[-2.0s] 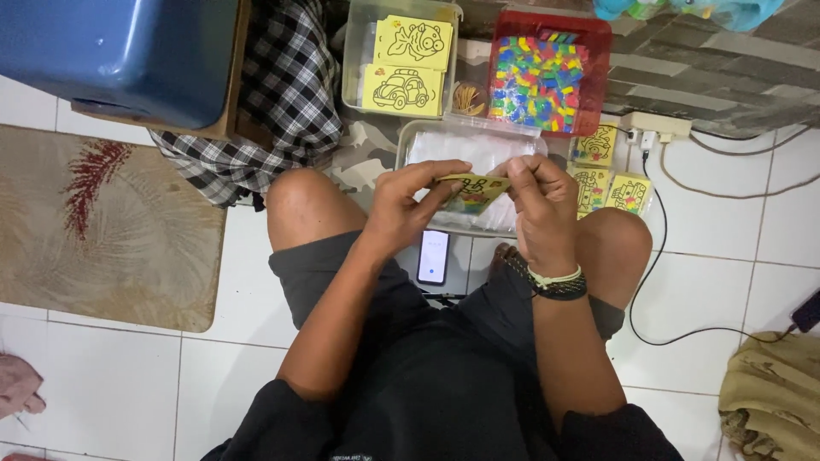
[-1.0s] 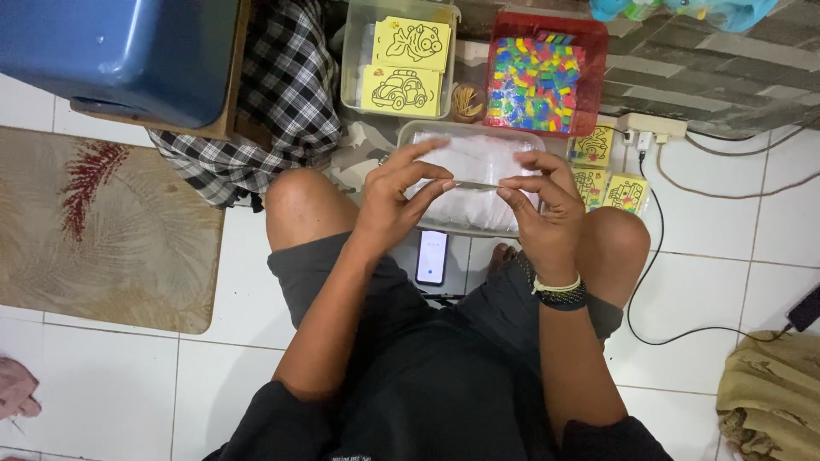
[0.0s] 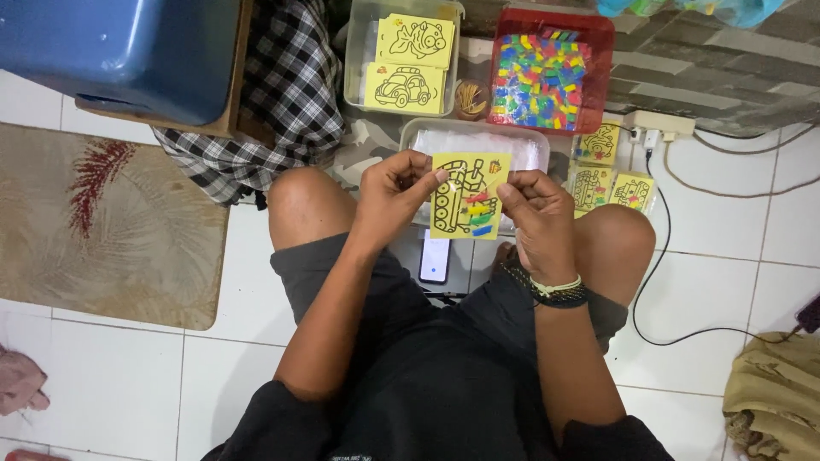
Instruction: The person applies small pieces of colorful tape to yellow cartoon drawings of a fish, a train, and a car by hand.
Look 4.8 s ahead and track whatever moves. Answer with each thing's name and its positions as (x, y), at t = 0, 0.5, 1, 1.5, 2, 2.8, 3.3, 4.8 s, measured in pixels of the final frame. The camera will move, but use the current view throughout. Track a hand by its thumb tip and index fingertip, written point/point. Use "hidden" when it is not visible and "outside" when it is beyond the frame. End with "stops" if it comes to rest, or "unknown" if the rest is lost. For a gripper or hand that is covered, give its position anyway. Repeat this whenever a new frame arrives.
yellow train card in clear sleeve: (469, 196) (554, 178) (701, 238) (618, 226) (590, 196) stops
clear plastic sleeve: hidden hidden hidden hidden hidden hidden (450, 189) (470, 207)
left hand: (442, 175)/(439, 172) (461, 173)/(457, 159) (448, 217)/(453, 182) (449, 217)/(459, 184) (444, 220)/(451, 184) (439, 204)/(440, 190) (436, 191)/(441, 187) (450, 205)/(454, 182)
right hand: (500, 184)/(504, 183) (581, 170)/(586, 172) (713, 250)/(718, 248) (626, 232)/(631, 230) (601, 198)/(604, 195) (596, 256)/(597, 252) (688, 194)/(686, 188) (474, 212)/(495, 169)

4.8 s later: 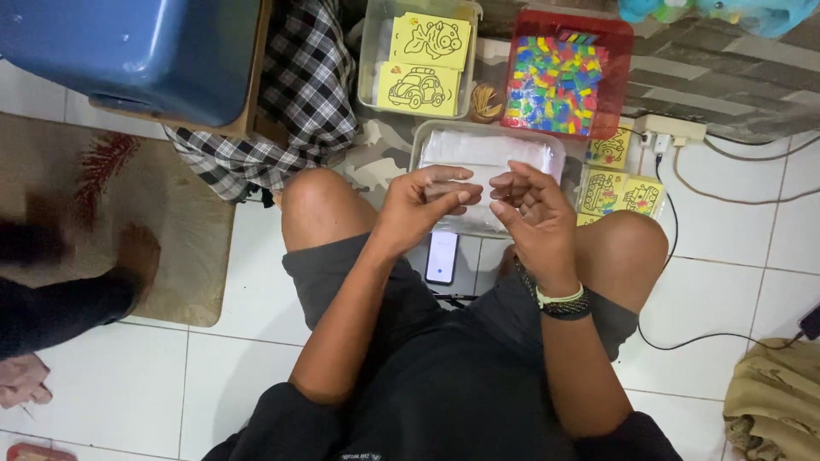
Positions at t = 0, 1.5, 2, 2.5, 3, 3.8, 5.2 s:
yellow car card: (418, 90) (418, 90) (418, 90) (418, 90) (418, 90) (405, 76) (543, 163)
clear plastic sleeve: (484, 199) (497, 201) (488, 214) (460, 200) (440, 207) (423, 204) (491, 209)
left hand: (464, 197)/(468, 173) (496, 245)/(500, 173) (472, 215)/(475, 200) (445, 213)/(451, 194) (428, 225)/(433, 204) (411, 221)/(412, 201) (473, 210)/(482, 185)
right hand: (489, 204)/(511, 160) (552, 173)/(505, 183) (505, 219)/(496, 207) (489, 150)/(490, 146) (413, 83)/(436, 75) (436, 79)/(443, 80) (587, 162)/(590, 162)

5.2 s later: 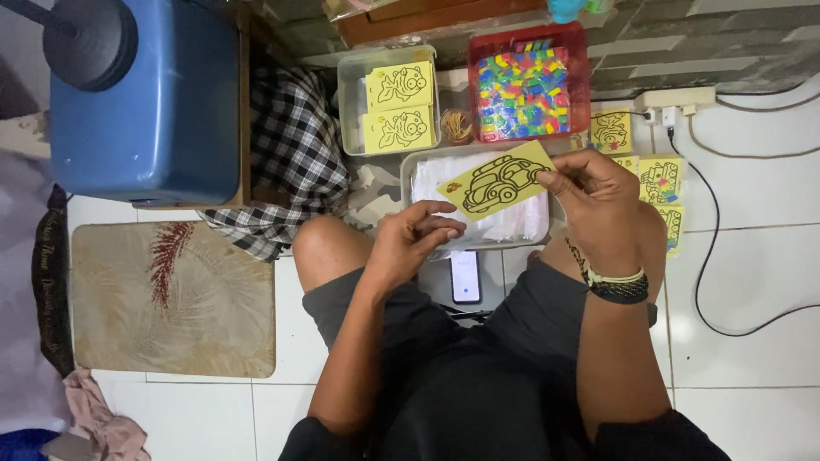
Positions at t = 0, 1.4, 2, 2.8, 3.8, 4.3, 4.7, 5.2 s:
yellow car card: (497, 181) (445, 246) (432, 238) (423, 244) (439, 223) (435, 227) (441, 229) (443, 227)
clear plastic sleeve: (466, 230) (444, 244) (431, 235) (423, 239) (432, 223) (426, 228) (433, 231) (434, 228)
strip of colorful pieces: hidden hidden hidden (524, 124) (496, 170) (463, 201) (445, 213) (446, 238)
left hand: (450, 235)/(453, 211) (450, 233)/(450, 212) (427, 233)/(428, 223) (419, 238)/(422, 225) (423, 230)/(421, 215) (422, 234)/(425, 217) (430, 236)/(431, 218) (430, 234)/(428, 217)
right hand: (539, 170)/(544, 169) (462, 227)/(462, 223) (537, 101)/(533, 97) (534, 136)/(533, 134) (507, 185)/(496, 167) (465, 202)/(462, 196) (450, 213)/(445, 201) (441, 189)/(435, 173)

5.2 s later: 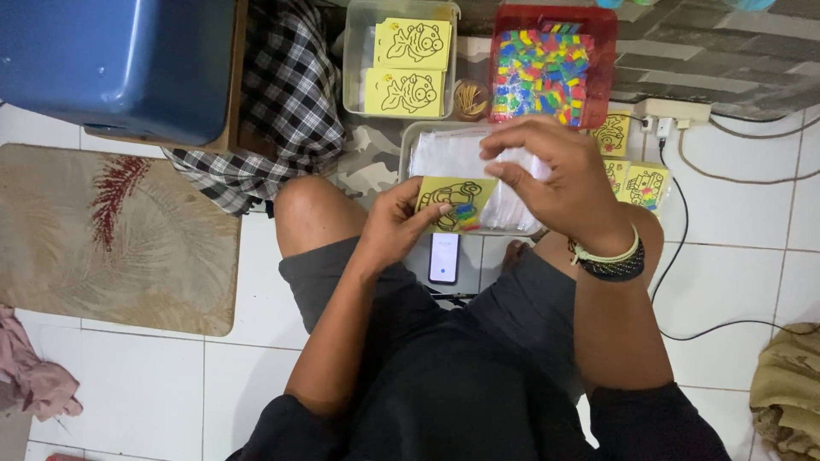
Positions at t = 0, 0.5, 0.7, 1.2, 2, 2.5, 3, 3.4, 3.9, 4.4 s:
yellow car card: (454, 204) (405, 188) (404, 193) (405, 193) (443, 201) (443, 201) (447, 203) (450, 199) (457, 172) (459, 194)
clear plastic sleeve: (454, 204) (405, 188) (404, 193) (405, 193) (443, 201) (443, 201) (447, 203) (450, 199) (457, 172) (459, 191)
strip of colorful pieces: (465, 216) (422, 198) (419, 202) (419, 202) (451, 206) (451, 208) (460, 215) (462, 211) (464, 207) (466, 203)
thin wooden stick: hidden hidden hidden (471, 104) (505, 141) (486, 169) (455, 183) hidden hidden hidden
left hand: (448, 210)/(448, 191) (399, 193)/(399, 181) (397, 198)/(397, 186) (398, 198)/(398, 186) (436, 208)/(436, 191) (436, 208)/(437, 193) (445, 207)/(445, 189) (445, 201)/(444, 184) (453, 189)/(444, 146) (421, 161)/(431, 130)
right hand: (485, 164)/(481, 145) (485, 114)/(469, 92) (482, 112)/(466, 103) (482, 107)/(473, 100) (509, 141)/(523, 118) (490, 157)/(496, 139) (455, 174)/(458, 162) (487, 171)/(501, 134) (489, 174)/(494, 172) (509, 154)/(504, 166)

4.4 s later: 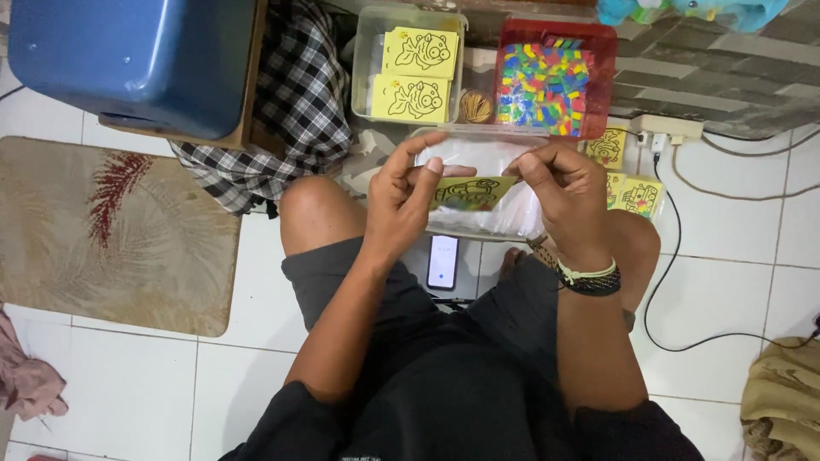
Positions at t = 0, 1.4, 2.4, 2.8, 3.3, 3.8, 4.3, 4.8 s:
yellow car card: (470, 193) (475, 201) (475, 198) (493, 190) (722, 196) (691, 220) (636, 198) (639, 203)
clear plastic sleeve: (470, 191) (475, 201) (475, 198) (493, 190) (724, 197) (691, 220) (636, 198) (639, 203)
strip of colorful pieces: (477, 202) (473, 212) (477, 222) (499, 216) (698, 220) (680, 238) (636, 214) (634, 218)
left hand: (435, 160)/(446, 131) (453, 193)/(460, 181) (449, 187)/(446, 182) (466, 187)/(463, 176) (459, 225)/(464, 183) (457, 224)/(461, 183) (464, 224)/(467, 185) (467, 217)/(466, 185)
right hand: (520, 157)/(514, 169) (503, 199)/(506, 189) (501, 198)/(508, 191) (520, 190)/(527, 188) (732, 220)/(749, 214) (700, 233)/(706, 232) (654, 211)/(653, 207) (653, 216)/(677, 209)

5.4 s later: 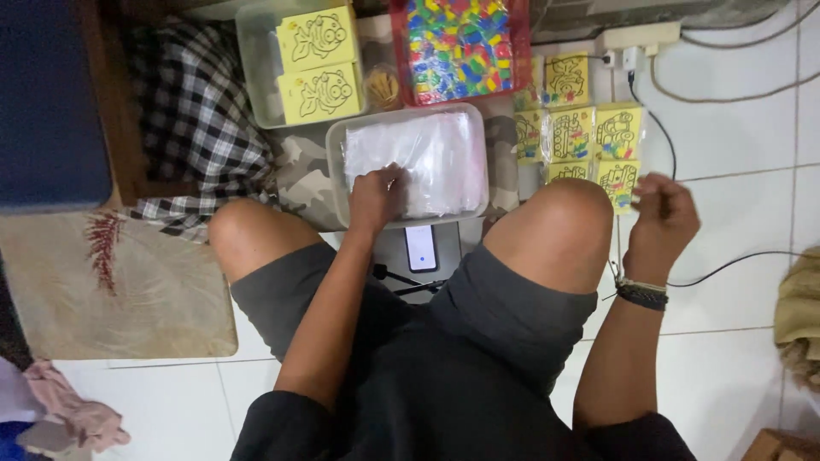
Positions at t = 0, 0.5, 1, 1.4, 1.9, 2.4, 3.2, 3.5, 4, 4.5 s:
clear plastic sleeve: hidden hidden (438, 170) (446, 166) (424, 187) (394, 209) (381, 238) (367, 250) (372, 233) (348, 232)
left hand: (400, 181)/(405, 174) (397, 183)/(400, 174) (402, 205)/(397, 174) (405, 205)/(400, 175) (408, 207)/(368, 157) (366, 214)/(370, 200) (374, 223)/(377, 205) (377, 230)/(387, 231) (374, 229)/(381, 216) (335, 225)/(336, 213)
right hand: (648, 188)/(650, 181) (411, 161)/(432, 153) (455, 151)/(457, 145) (440, 174)/(463, 161) (424, 161)/(430, 151) (399, 182)/(410, 154) (385, 238)/(387, 215) (359, 258)/(360, 247) (359, 218)/(376, 217) (337, 90)/(349, 66)

